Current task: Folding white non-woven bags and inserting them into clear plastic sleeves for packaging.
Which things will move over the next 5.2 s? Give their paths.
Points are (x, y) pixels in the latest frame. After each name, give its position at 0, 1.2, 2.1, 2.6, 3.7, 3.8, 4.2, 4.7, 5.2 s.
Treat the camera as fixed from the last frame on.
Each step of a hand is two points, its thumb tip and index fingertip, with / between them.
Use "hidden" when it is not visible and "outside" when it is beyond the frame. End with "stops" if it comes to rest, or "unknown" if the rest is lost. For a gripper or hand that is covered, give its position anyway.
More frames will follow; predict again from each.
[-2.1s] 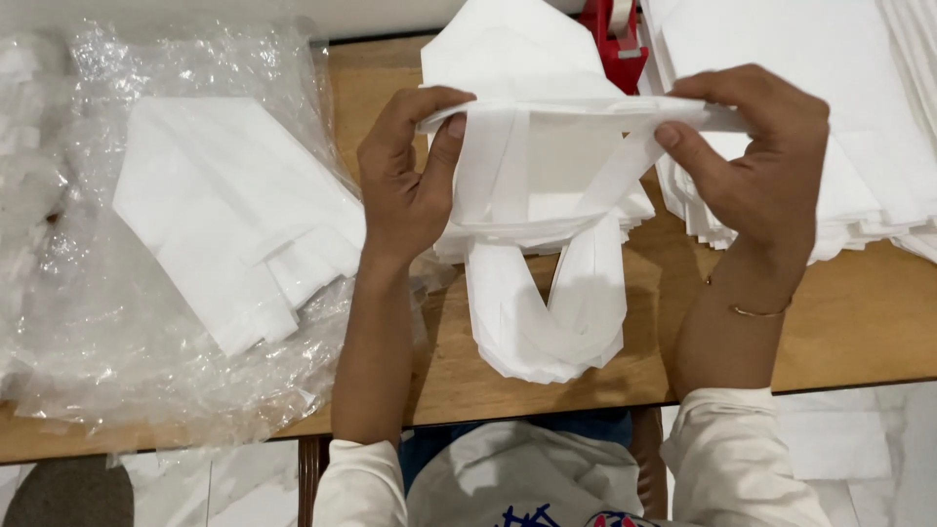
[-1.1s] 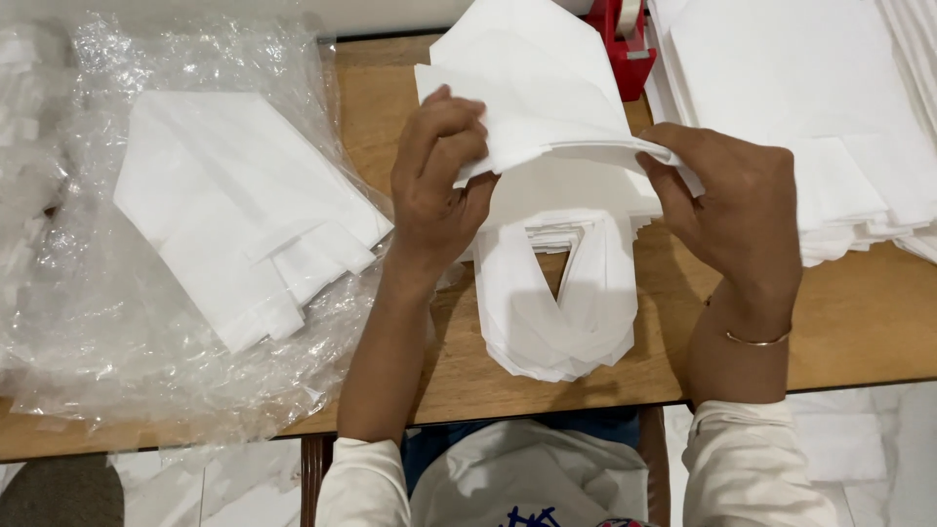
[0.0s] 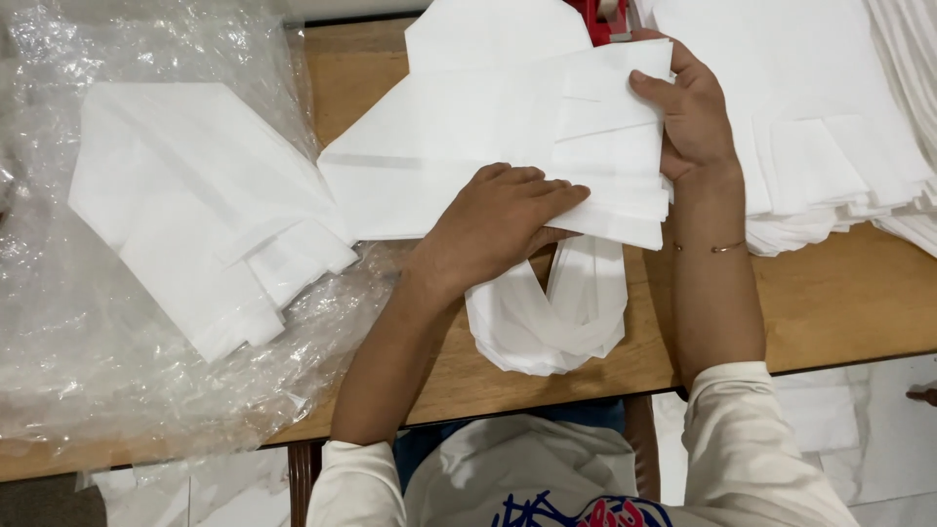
bundle of white non-woven bags: (505, 146) (582, 142) (543, 147) (495, 192) (342, 355) (310, 314) (229, 266) (230, 277) (227, 249)
clear plastic sleeve: (212, 227) (212, 227) (212, 227) (212, 227) (231, 272) (220, 271) (212, 285) (232, 275) (229, 261)
left hand: (567, 234)/(583, 189) (503, 129)/(464, 127) (480, 132)/(481, 136) (408, 191)/(395, 143) (177, 254)/(181, 288) (152, 296)/(181, 306) (227, 347)/(243, 330) (298, 349)/(283, 340) (309, 354)/(304, 344)
right hand: (630, 76)/(634, 36) (746, 125)/(764, 102) (593, 136)/(605, 153) (551, 170)/(546, 143) (373, 340)/(319, 297) (341, 311)/(276, 275) (178, 264)/(219, 227) (346, 369)/(309, 307) (318, 331)/(281, 285)

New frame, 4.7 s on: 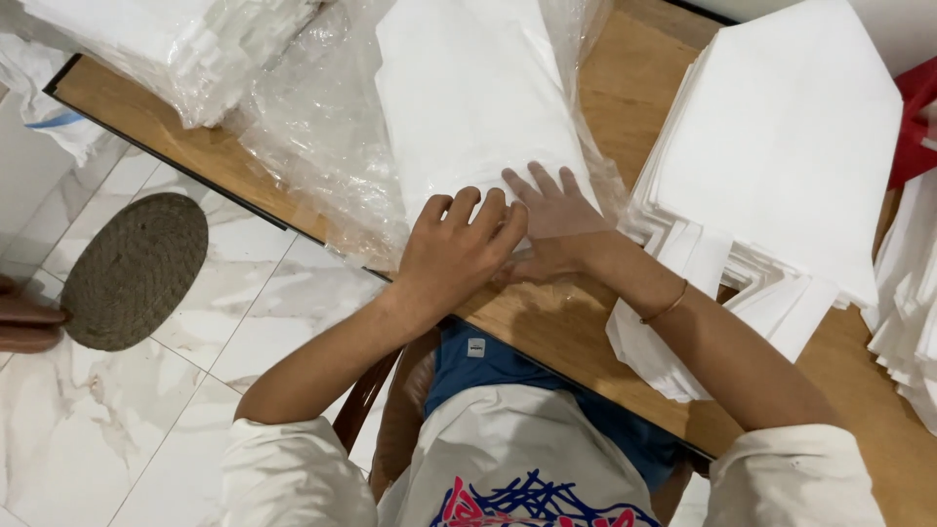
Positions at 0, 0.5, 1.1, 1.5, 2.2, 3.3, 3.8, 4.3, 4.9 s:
bundle of white non-woven bags: (483, 139) (484, 119) (478, 95) (474, 95) (473, 80) stops
bundle of white non-woven bags: (776, 154) (776, 154) (776, 154) (776, 154) (789, 146) (830, 193) (860, 177) (855, 125) (809, 152)
clear plastic sleeve: (480, 139) (484, 129) (482, 121) (480, 116) (469, 99) stops
left hand: (515, 223)/(511, 208) (515, 232)/(516, 223) (499, 231)/(500, 217) (531, 250)/(538, 228) (751, 243)/(748, 197) (810, 128)/(849, 116) (864, 141)/(843, 121) (875, 153)/(904, 79) (788, 204)/(887, 204)
right hand: (503, 268)/(499, 203) (495, 225)/(486, 173) (460, 180)/(478, 136) (472, 195)/(478, 145) (813, 266)/(828, 237) outside outside outside outside

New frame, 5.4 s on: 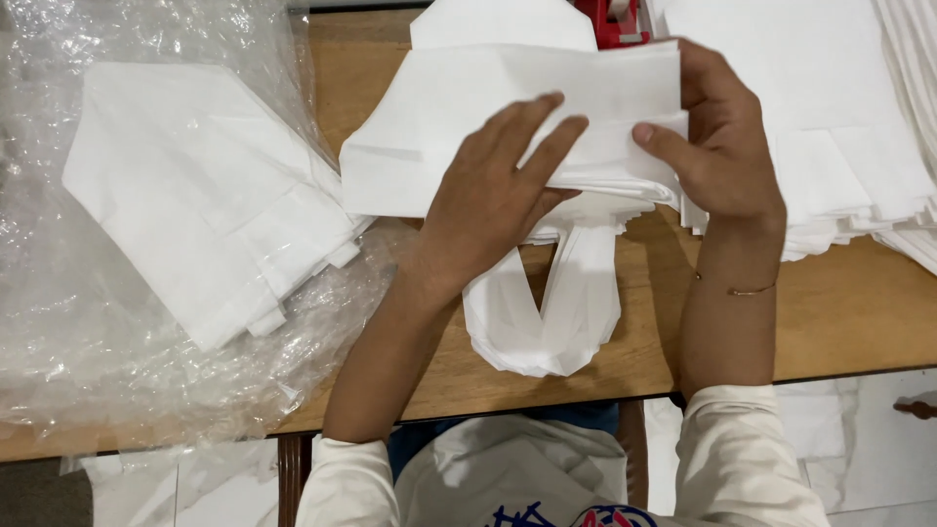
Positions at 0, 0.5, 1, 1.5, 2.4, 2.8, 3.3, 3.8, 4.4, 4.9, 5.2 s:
bundle of white non-woven bags: (512, 129) (521, 148) (619, 144) (565, 126) (459, 217) (471, 371) (333, 333) (237, 230) (235, 246) (225, 240) (227, 229)
clear plastic sleeve: (214, 212) (214, 212) (214, 212) (214, 212) (214, 212) (231, 223) (224, 211) (221, 229) (245, 227) (248, 226) (254, 226)
left hand: (572, 190)/(577, 124) (576, 155)/(551, 141) (516, 139)/(476, 120) (440, 112)/(464, 133) (378, 223)/(344, 161) (248, 286)/(233, 297) (167, 270)/(198, 267) (223, 305)/(247, 292) (280, 309)/(288, 298) (313, 333)/(282, 299) (325, 352)/(293, 304)
right hand: (636, 126)/(658, 48) (600, 193)/(602, 147) (794, 132)/(825, 144) (702, 135)/(725, 122) (491, 200)/(457, 141) (544, 354)/(489, 273) (352, 320)/(278, 251) (197, 238)/(204, 172) (311, 295)/(283, 246) (328, 359)/(316, 311) (319, 332)/(289, 277)

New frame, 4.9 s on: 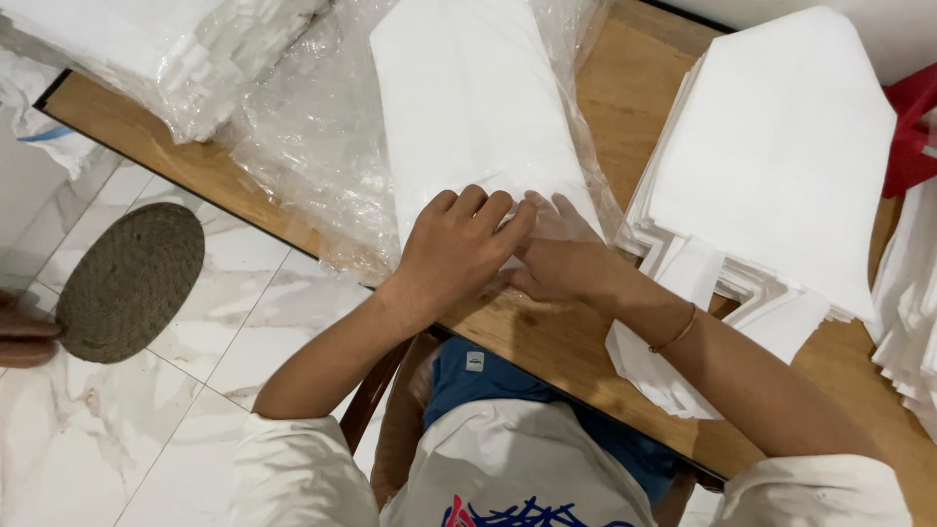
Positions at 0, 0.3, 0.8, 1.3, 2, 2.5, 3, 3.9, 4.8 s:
bundle of white non-woven bags: (480, 139) (478, 131) (474, 111) (468, 102) (477, 97) stops
bundle of white non-woven bags: (773, 158) (773, 158) (773, 158) (773, 158) (773, 158) (773, 158) (794, 161) (857, 181) (876, 169)
clear plastic sleeve: (480, 139) (480, 141) (478, 140) (475, 131) (477, 113) stops
left hand: (514, 249)/(525, 208) (500, 270)/(521, 217) (501, 235)/(516, 224) (500, 227)/(506, 230) (743, 358)/(773, 302) (720, 266)/(727, 225) (731, 217)/(759, 208) (897, 167)/(892, 125) (821, 298)/outside
right hand: (496, 277)/(500, 235) (493, 253)/(490, 196) (502, 190)/(485, 161) (593, 176)/(571, 140) (676, 321)/(664, 309) (811, 299)/(822, 269) (851, 318)/(872, 273) outside outside

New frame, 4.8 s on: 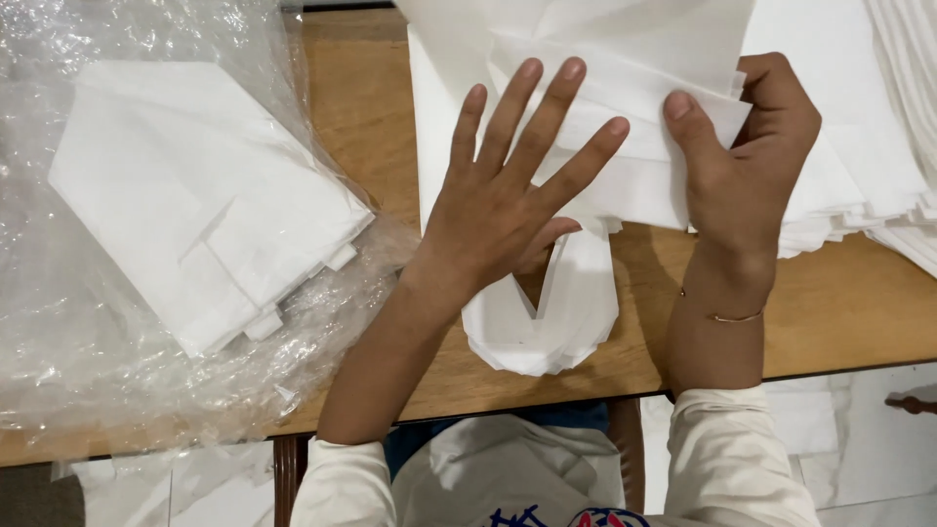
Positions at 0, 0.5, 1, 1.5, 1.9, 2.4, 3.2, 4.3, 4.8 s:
bundle of white non-woven bags: (564, 95) (528, 126) (539, 129) (516, 155) (575, 155) (529, 136) (491, 144) (416, 304) (243, 199)
clear plastic sleeve: (208, 217) (208, 217) (208, 217) (208, 217) (208, 217) (208, 217) (208, 217) hidden (187, 258)
left hand: (578, 233)/(619, 124) (531, 220)/(597, 153) (576, 201)/(571, 129) (570, 163)/(542, 141) (518, 143)/(487, 126) (456, 127)/(497, 136) (409, 191)/(385, 120) unknown
right hand: (670, 91)/(697, 90) (712, 36)/(693, 27) (658, 112)/(695, 37) (660, 203)/(600, 147) (706, 149)/(730, 129) (634, 146)/(666, 125) (525, 160)/(531, 132) (404, 364)/(362, 304) (227, 210)/(172, 176)

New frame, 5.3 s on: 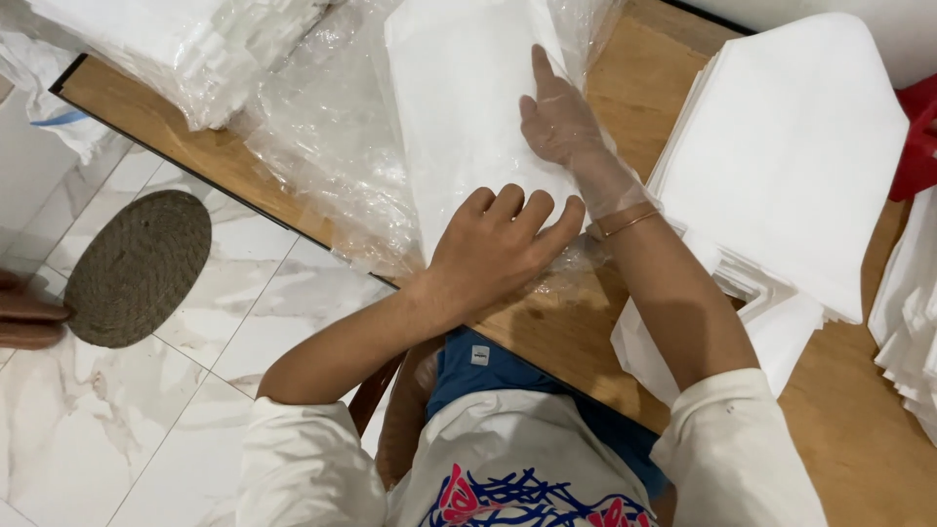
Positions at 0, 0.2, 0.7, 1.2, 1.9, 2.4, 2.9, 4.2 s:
bundle of white non-woven bags: (483, 132) (485, 135) (491, 135) (491, 136) (489, 100) (490, 95) (490, 95) (551, 98)
left hand: (530, 214)/(568, 200) (526, 221)/(553, 212) (550, 243)/(555, 230) (520, 271)/(536, 240) (502, 217)/(508, 185) (495, 220)/(503, 184) (502, 221)/(508, 187) (689, 228)/(718, 210)
right hand: (528, 100)/(536, 49) (565, 129)/(549, 85) (511, 267)/(500, 219) (534, 243)/(521, 198) (534, 216)/(520, 174) (530, 208)/(519, 165) (527, 214)/(516, 166) (867, 285)/(844, 264)

